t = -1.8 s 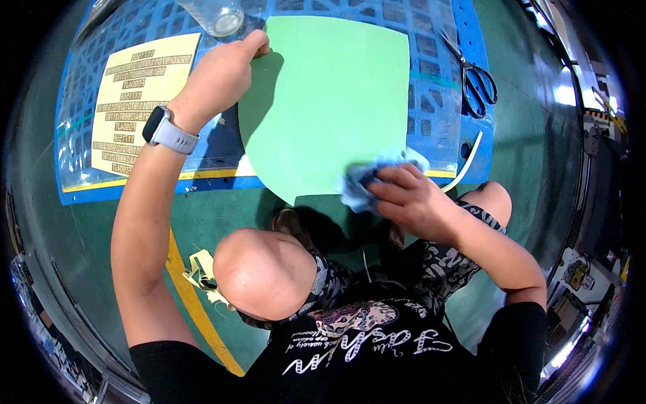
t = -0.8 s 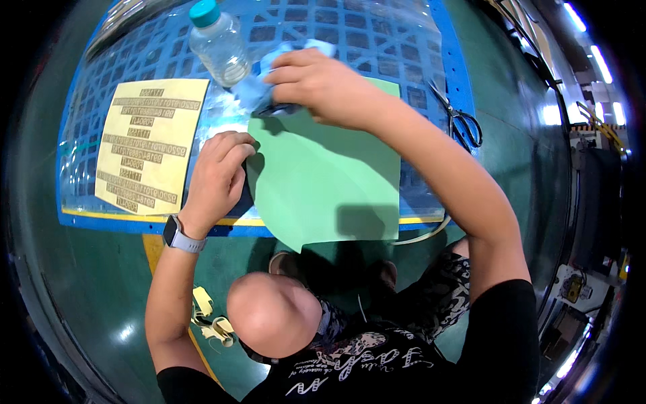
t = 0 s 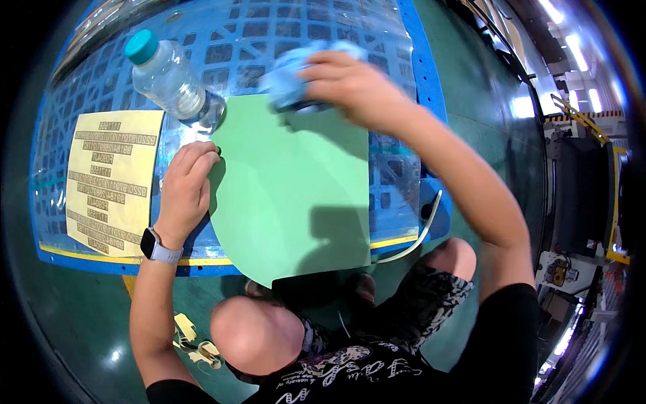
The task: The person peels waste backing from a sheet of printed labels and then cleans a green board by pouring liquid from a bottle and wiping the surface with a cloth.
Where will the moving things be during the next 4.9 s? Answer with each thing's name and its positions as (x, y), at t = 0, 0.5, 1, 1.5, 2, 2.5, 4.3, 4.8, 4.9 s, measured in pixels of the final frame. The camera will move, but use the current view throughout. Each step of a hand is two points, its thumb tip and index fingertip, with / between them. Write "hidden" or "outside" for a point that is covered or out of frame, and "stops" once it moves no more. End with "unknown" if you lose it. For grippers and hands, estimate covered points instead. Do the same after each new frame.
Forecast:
blue cloth: (298, 77) (283, 89) (310, 94) (422, 123) (426, 154) (415, 160) (296, 119) (268, 151) (255, 165)
clear bottle with teal cap: (167, 77) (167, 77) (167, 77) (167, 77) (165, 63) (264, 190) (193, 54) (191, 66) (191, 66)
left hand: (201, 176)/(215, 157) (200, 176)/(216, 156) (201, 173)/(216, 155) (189, 176)/(200, 160) (198, 89)/(156, 61) (205, 203)/(230, 151) (224, 88)/(188, 72) (205, 129)/(223, 116) (205, 128)/(225, 115)
right hand: (339, 106)/(321, 101) (324, 120)/(304, 114) (347, 115)/(327, 111) (442, 154)/(430, 137) (433, 173)/(435, 147) (421, 175)/(423, 151) (320, 140)/(301, 111) (281, 176)/(278, 147) (267, 189)/(262, 164)

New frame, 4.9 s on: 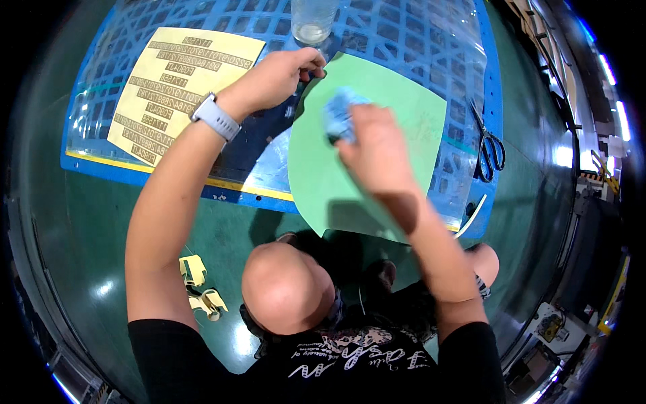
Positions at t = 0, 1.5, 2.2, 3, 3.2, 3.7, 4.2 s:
blue cloth: (342, 115) (341, 108) (404, 198) (411, 95) (440, 182) (442, 172) (402, 262)
green board: (361, 148) (365, 150) (357, 152) (359, 152) (354, 152) (356, 149) (418, 38)
left hand: (300, 70)/(322, 65) (298, 74)/(323, 62) (285, 83)/(310, 66) (289, 80)/(313, 65) (281, 81)/(305, 66) (285, 85)/(306, 66) (271, 202)/(273, 202)
right hand: (347, 141)/(350, 116) (363, 139)/(347, 123) (418, 212)/(402, 202) (429, 114)/(413, 102) (452, 189)/(435, 179) (456, 190)/(438, 171) (411, 272)/(398, 247)

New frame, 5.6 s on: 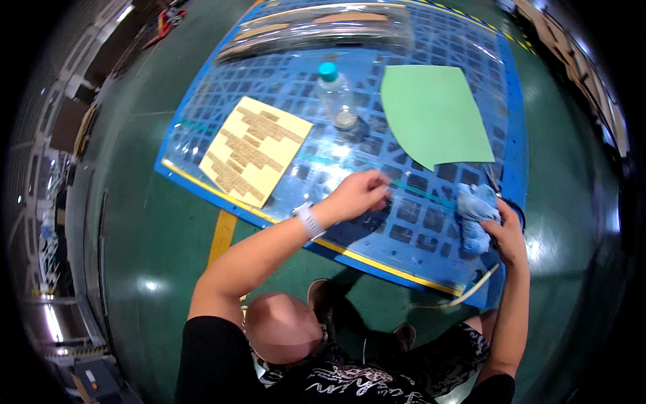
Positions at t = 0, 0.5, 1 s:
blue cloth: (476, 215) (448, 187) (453, 206)
left hand: (380, 188)/(381, 182) (261, 210)/(248, 197) (253, 202)/(250, 199)
right hand: (481, 223)/(479, 201) (462, 212)/(454, 183) (462, 250)/(461, 208)

